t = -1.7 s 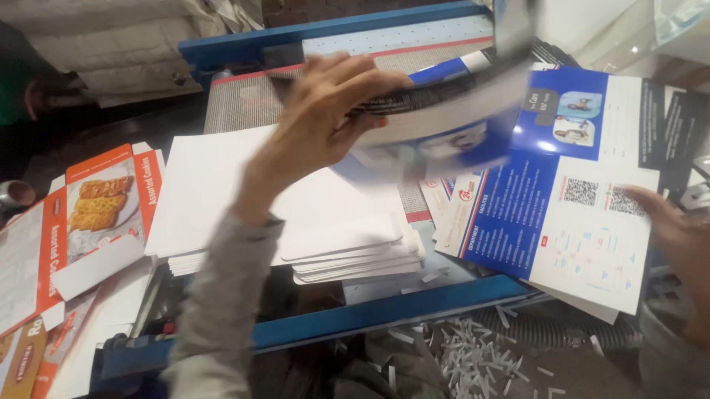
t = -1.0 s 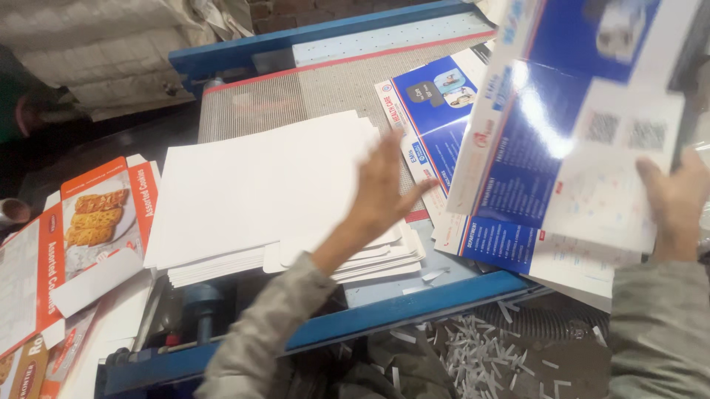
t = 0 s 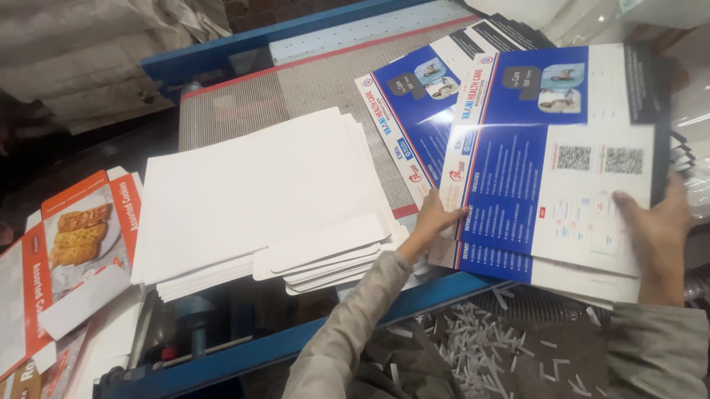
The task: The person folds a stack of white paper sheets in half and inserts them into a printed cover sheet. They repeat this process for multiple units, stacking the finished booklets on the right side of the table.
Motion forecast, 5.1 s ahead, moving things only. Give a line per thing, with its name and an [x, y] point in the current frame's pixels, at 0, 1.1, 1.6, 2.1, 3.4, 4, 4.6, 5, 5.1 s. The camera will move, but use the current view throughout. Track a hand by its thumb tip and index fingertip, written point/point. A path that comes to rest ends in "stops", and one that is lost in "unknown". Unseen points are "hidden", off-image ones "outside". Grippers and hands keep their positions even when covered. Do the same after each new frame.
blue and white printed folder: [558, 153] [497, 131] [519, 128] [482, 166] hidden hidden hidden hidden hidden
stack of blue printed folders: [499, 199] [501, 185] [513, 189] [461, 207] stops
stack of white die-cut sheets: [266, 211] [266, 211] [266, 211] [266, 211] [217, 266] [181, 274] [198, 274] stops
printed folder sheet with white inside: [261, 194] [261, 194] [261, 194] [261, 194] [173, 262] [106, 290] [118, 294] [132, 288] [131, 284]
left hand: [468, 207]/[444, 194] [456, 185]/[401, 182] [463, 198]/[415, 181] [313, 290]/[273, 254] [267, 294]/[269, 292] [258, 324]/[249, 327] [280, 308]/[253, 290] [237, 284]/[226, 282] [245, 276]/[231, 262]
right hand: [619, 197]/[660, 171] [574, 118]/[598, 106] [589, 134]/[600, 131] [457, 185]/[471, 146] [349, 235]/[355, 229] [308, 295]/[288, 255] [304, 276]/[291, 277] [281, 245]/[279, 244] [280, 245]/[276, 243]

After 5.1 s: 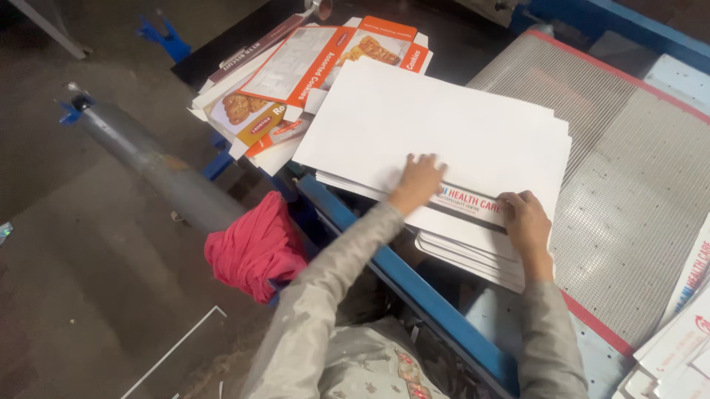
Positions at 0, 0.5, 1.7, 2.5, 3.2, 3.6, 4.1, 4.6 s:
printed folder sheet with white inside: [433, 139] [435, 127] [511, 171] [447, 126] [441, 127] [444, 125] [439, 124] [445, 121]
left hand: [449, 193]/[450, 174] [468, 207]/[477, 170] [419, 204]/[420, 189] [410, 202]/[410, 193] [410, 199]/[406, 194] [408, 201]/[406, 195] [407, 199]/[406, 195] [417, 197]/[413, 192]
right hand: [502, 205]/[501, 201] [525, 208]/[534, 199] [424, 190]/[423, 183] [406, 189]/[404, 187] [410, 190]/[407, 184] [410, 193]/[409, 187] [408, 191]/[408, 183] [466, 249]/[467, 247]

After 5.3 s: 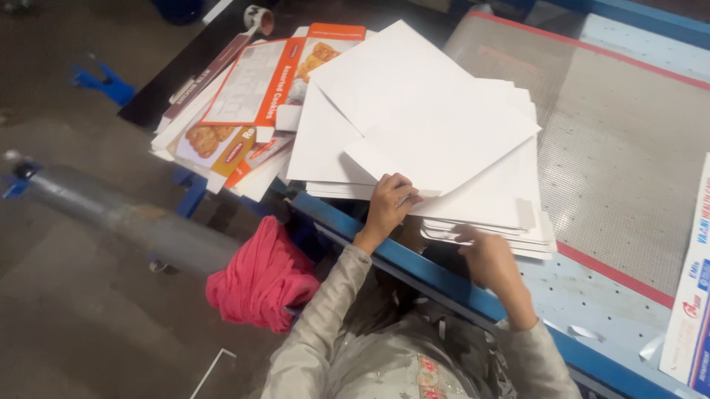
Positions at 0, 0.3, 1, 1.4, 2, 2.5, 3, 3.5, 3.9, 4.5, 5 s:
printed folder sheet with white inside: [419, 111] [424, 111] [439, 131] [440, 128] [443, 130] [440, 125] [446, 125] [467, 117] [606, 169] outside outside
left hand: [423, 198]/[417, 195] [464, 197]/[456, 194] [507, 193]/[505, 161] [488, 183]/[483, 155] [484, 188]/[490, 155] [489, 178]/[492, 149] [486, 170]/[492, 148] [508, 191]/[509, 191] [483, 70]/[494, 31] [465, 260]/[461, 193] [452, 261]/[460, 202]
right hand: [464, 242]/[459, 229] [474, 214]/[480, 205] [534, 215]/[537, 217] [540, 215]/[546, 219] [480, 172]/[500, 144] [514, 153]/[541, 130] [500, 194]/[521, 164] [531, 207]/[528, 201] outside outside [511, 267]/[525, 212]

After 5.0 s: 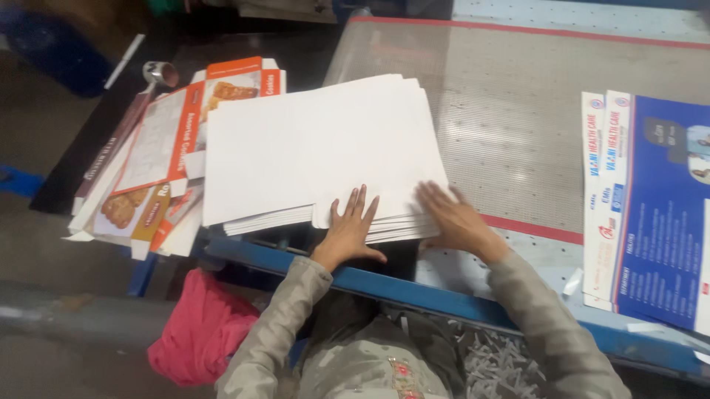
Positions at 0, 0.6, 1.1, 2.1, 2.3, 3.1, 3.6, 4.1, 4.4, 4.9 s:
printed folder sheet with white inside: [322, 152] [322, 152] [316, 141] [333, 128] [334, 128] [332, 127] [319, 131] [314, 137] [313, 136] [322, 135]
left hand: [380, 256]/[372, 198] [372, 248]/[383, 205] [406, 238]/[395, 202] [427, 200]/[425, 198] [428, 201]/[425, 200] [426, 199]/[426, 196] [422, 192]/[414, 194] [426, 188]/[413, 192] [427, 187]/[414, 191] [392, 194]/[380, 177]
right hand: [432, 246]/[429, 191] [435, 229]/[425, 208] [442, 224]/[432, 213] [431, 196]/[430, 188] [431, 197]/[431, 190] [432, 195]/[433, 191] [456, 234]/[454, 229] [430, 229]/[426, 230] [434, 205]/[438, 194] [445, 198]/[449, 194]

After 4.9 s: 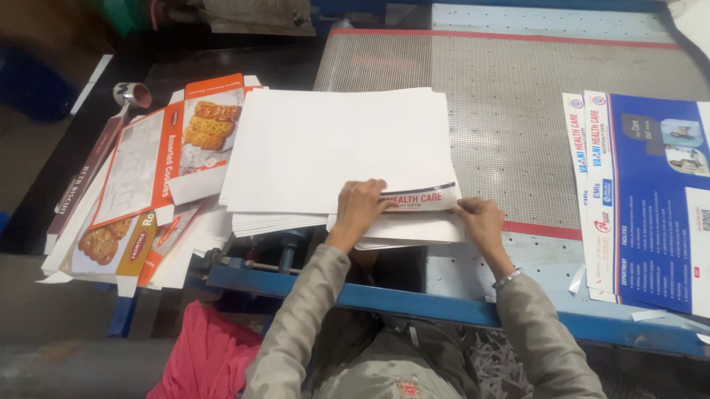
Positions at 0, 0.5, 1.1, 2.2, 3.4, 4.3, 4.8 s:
printed folder sheet with white inside: [338, 152] [345, 145] [343, 139] [346, 151] [678, 114] [686, 207] [649, 205]
left hand: [402, 206]/[389, 190] [403, 192]/[390, 165] [398, 190]/[392, 162] [346, 187]/[343, 169] [384, 229]/[358, 163] [410, 255]/[394, 215] [418, 258]/[402, 217]
right hand: [453, 208]/[456, 203] [458, 210]/[464, 211] [404, 167]/[414, 138] [419, 218]/[430, 192] outside outside [479, 256]/[469, 227]

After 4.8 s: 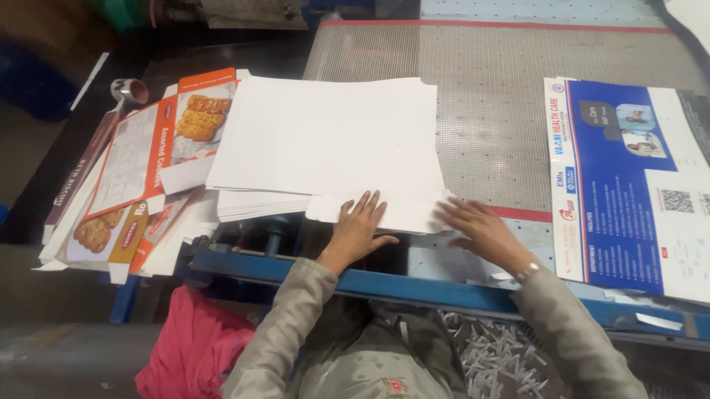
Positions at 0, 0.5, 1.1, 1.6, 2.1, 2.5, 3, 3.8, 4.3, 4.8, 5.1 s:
left hand: [396, 242]/[381, 202] [416, 198]/[414, 195] [401, 226]/[390, 179] [398, 201]/[399, 199] [409, 200]/[412, 192] [404, 199]/[415, 188] stops
right hand: [457, 239]/[446, 211] [424, 194]/[421, 185] [419, 215]/[407, 203] [414, 207]/[407, 196] [426, 195]/[422, 188] [422, 193]/[422, 185] [425, 187]/[426, 178] [429, 185]/[432, 180] [423, 188]/[422, 183] stops

